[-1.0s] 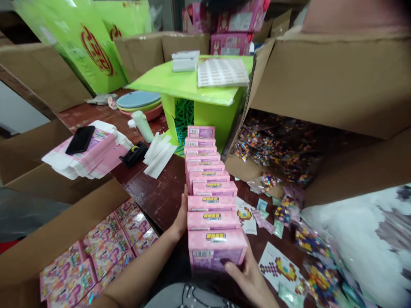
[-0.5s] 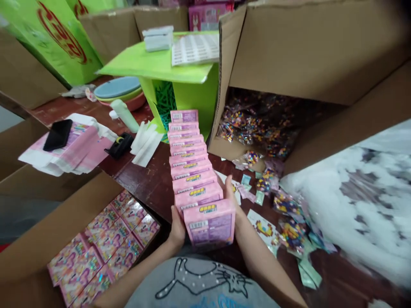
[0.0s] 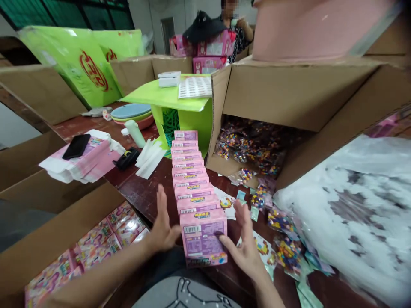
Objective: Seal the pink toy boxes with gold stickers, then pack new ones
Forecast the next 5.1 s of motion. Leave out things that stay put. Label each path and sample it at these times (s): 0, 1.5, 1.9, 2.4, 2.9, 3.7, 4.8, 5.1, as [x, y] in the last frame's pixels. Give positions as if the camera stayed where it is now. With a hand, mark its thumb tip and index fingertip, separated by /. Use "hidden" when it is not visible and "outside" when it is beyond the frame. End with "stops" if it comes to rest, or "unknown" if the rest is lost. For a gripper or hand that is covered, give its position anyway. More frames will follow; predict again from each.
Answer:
row of pink toy boxes: [196, 195] [194, 184] stops
white sheet of gold stickers: hidden [219, 189] [232, 226] [238, 266] [214, 272] [205, 268] [198, 276] [196, 261]
left hand: [182, 211]/[162, 185] [178, 169]/[172, 176] [195, 209]/[194, 197] [194, 240]/[207, 254] [199, 266]/[199, 258] [175, 245]/[172, 241] [175, 263]/[177, 228] [172, 252]/[171, 241]
right hand: [222, 231]/[242, 203] [277, 194]/[245, 182] [272, 236]/[265, 220] [300, 293]/[282, 258] [228, 274]/[235, 276] [237, 261]/[242, 266] [240, 271]/[238, 267] [230, 262]/[231, 259]

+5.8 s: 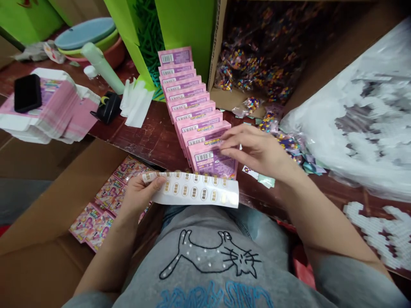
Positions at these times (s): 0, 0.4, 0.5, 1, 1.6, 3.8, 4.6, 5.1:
white sheet of gold stickers: [193, 189] [175, 184] [180, 180] [190, 179] [201, 175] [188, 131] [187, 125] [189, 110]
left hand: [169, 177]/[166, 181] [158, 170]/[155, 170] [160, 167]/[156, 167] [163, 171]/[161, 175] [167, 163]/[168, 167] [169, 120]/[167, 126] [161, 117]/[162, 127] [158, 92]/[162, 114]
right hand: [226, 151]/[224, 152] [201, 144]/[198, 140] [210, 142]/[204, 139] [221, 140]/[219, 144] [208, 134]/[203, 133] [199, 101]/[202, 105] [189, 100]/[188, 94] [179, 78]/[183, 86]

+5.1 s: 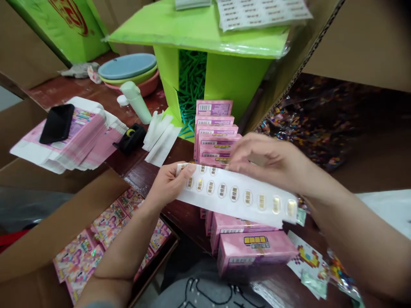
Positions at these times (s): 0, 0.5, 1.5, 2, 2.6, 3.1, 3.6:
white sheet of gold stickers: [234, 194] [225, 185] [233, 176] [235, 178] [233, 172] [236, 163] [230, 156]
left hand: [199, 166]/[194, 180] [189, 155]/[186, 169] [196, 147]/[194, 161] [198, 148]/[196, 160] [195, 145]/[196, 158] [203, 137]/[198, 154] [204, 134]/[200, 148]
right hand: [234, 165]/[234, 168] [227, 148]/[227, 144] [224, 136]/[221, 137] [214, 136]/[218, 139] [220, 127]/[220, 119] [209, 137]/[207, 141] [216, 116]/[216, 114]

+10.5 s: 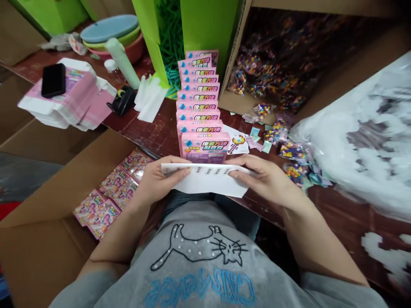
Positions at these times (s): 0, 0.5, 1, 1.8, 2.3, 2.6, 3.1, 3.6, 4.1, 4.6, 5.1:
white sheet of gold stickers: [205, 180] [208, 184] [214, 185] [214, 172] [200, 175] [195, 172] [182, 178] [184, 168] [185, 162] [183, 145] [186, 145]
left hand: [190, 172]/[188, 163] [178, 160]/[167, 170] [197, 172]/[191, 174] [188, 162]/[185, 159] [174, 156]/[169, 161] [170, 154]/[163, 158] [159, 156]/[154, 164] [158, 149]/[153, 156] [161, 142]/[157, 151] [163, 130]/[159, 139] [162, 125]/[158, 134]
right hand: [233, 174]/[228, 167] [235, 166]/[234, 169] [222, 177]/[227, 164] [238, 165]/[241, 164] [248, 156]/[239, 158] [233, 159]/[232, 157] [212, 139]/[211, 141] [207, 140]/[206, 141] [200, 124]/[203, 124] [201, 122]/[205, 126] [199, 112]/[199, 111]

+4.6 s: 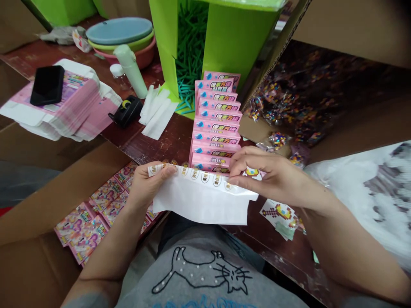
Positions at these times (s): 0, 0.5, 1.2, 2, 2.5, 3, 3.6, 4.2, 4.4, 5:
white sheet of gold stickers: [202, 195] [203, 189] [208, 175] [224, 166] [222, 164] [221, 155] [222, 140] [226, 140] [224, 137] [224, 133]
left hand: [176, 168]/[170, 175] [176, 161]/[169, 169] [184, 147]/[177, 155] [197, 138]/[191, 143] [197, 135]/[191, 140] [198, 122]/[194, 133] [191, 109]/[188, 131] [198, 109]/[192, 128] [193, 106]/[190, 126] [193, 107]/[189, 124]
right hand: [231, 177]/[233, 178] [218, 147]/[218, 145] [217, 134]/[218, 131] [225, 141]/[229, 151] [218, 123]/[221, 122] [221, 123]/[221, 130] [218, 109]/[219, 108] [219, 101]/[224, 103] [219, 101]/[221, 98] [214, 92]/[217, 97]

